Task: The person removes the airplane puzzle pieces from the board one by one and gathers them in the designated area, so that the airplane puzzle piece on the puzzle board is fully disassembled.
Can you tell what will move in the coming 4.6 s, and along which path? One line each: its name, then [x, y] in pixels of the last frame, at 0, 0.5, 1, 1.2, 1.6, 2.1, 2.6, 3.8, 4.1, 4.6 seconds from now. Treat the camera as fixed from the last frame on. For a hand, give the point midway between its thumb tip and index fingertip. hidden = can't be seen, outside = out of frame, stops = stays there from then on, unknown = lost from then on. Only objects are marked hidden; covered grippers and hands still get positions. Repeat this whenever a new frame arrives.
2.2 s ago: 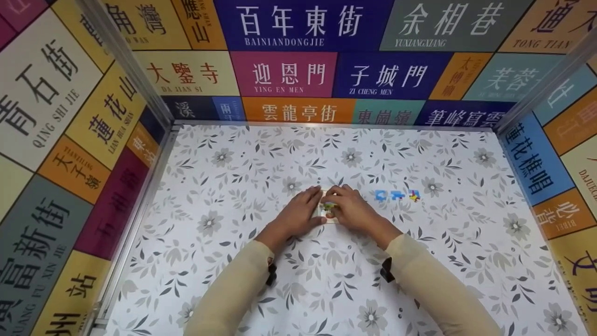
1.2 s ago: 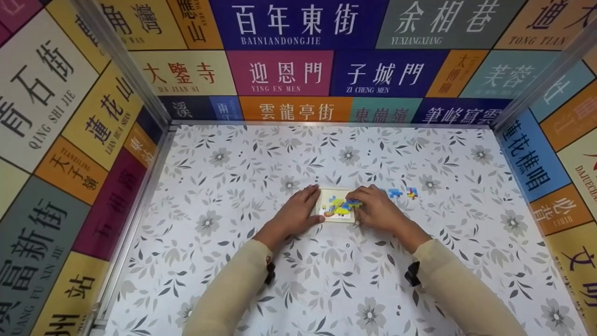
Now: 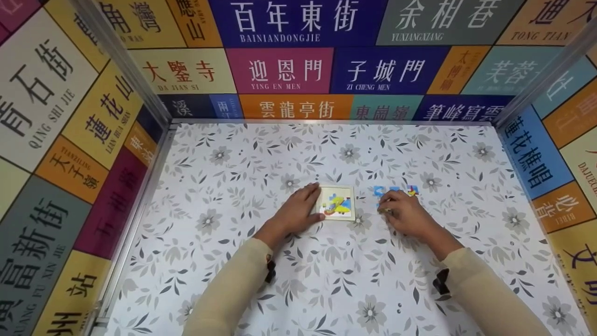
right hand: [386, 208] [387, 208] [387, 208] [387, 207] [379, 205] [349, 200] [338, 197] [336, 201] [337, 200] [344, 201]

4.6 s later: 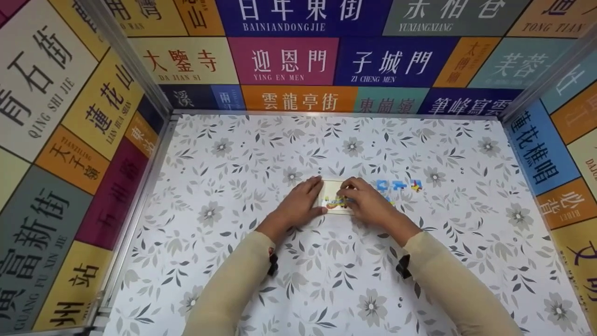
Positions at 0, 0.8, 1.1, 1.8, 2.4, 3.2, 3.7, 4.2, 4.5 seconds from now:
yellow center puzzle piece: [344, 199] [389, 197] [399, 200] stops
right hand: [347, 195] [391, 194] [403, 197] [406, 202] [407, 202] [404, 198] [375, 193] [354, 195] [350, 196]

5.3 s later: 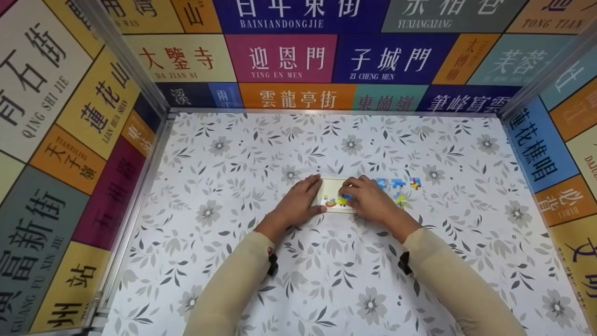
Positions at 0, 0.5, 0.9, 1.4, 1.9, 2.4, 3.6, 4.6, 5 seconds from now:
blue edge puzzle piece: [347, 197] [347, 196] [353, 193] [375, 195] [394, 195] [414, 197] [418, 200] stops
right hand: [349, 194] [349, 191] [355, 189] [378, 189] [399, 193] [416, 194] [422, 199] [350, 196] [334, 198]

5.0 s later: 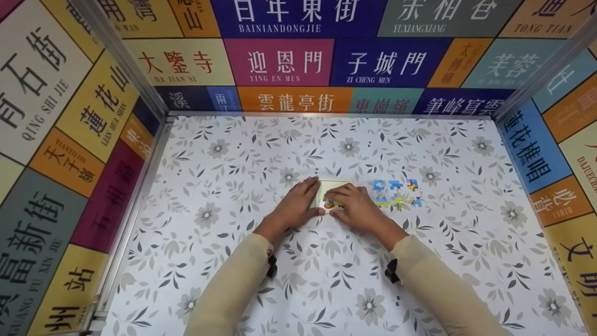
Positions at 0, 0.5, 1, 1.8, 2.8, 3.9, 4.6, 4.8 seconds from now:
white and red corner puzzle piece: [328, 205] [328, 205] [328, 205] [327, 204] [328, 202] [379, 218] [384, 221] [384, 220]
right hand: [332, 200] [329, 200] [329, 200] [330, 203] [329, 198] [384, 218] [389, 221] [389, 221]

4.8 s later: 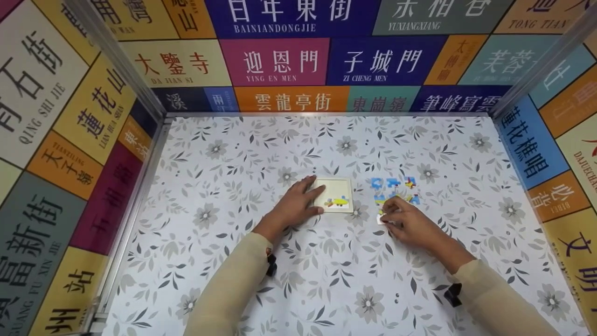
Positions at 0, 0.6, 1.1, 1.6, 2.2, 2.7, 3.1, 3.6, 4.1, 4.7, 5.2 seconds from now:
yellow and white edge puzzle piece: [334, 203] [334, 203] [334, 203] [334, 203] [334, 203] [334, 203] [334, 203] [334, 204] [336, 206] [356, 208] [380, 214]
right hand: [387, 219] [388, 219] [383, 217] [352, 203] [335, 201] [336, 203] [337, 204] [336, 204] [337, 202] [361, 207] [384, 212]

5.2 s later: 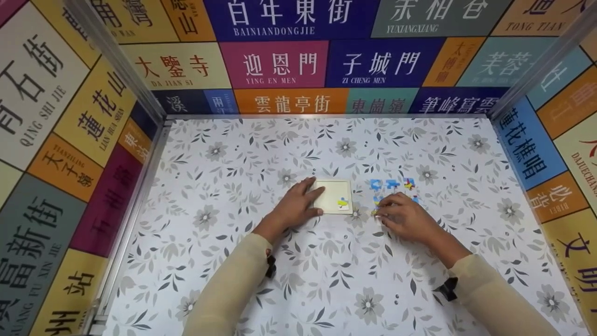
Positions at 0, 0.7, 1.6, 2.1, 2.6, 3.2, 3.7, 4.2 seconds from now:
yellow and white edge puzzle piece: [379, 216] [393, 218] [397, 220] [396, 220] hidden hidden hidden [402, 217]
right hand: [383, 213] [398, 215] [402, 219] [402, 219] [383, 212] [348, 204] [344, 205] [343, 207]

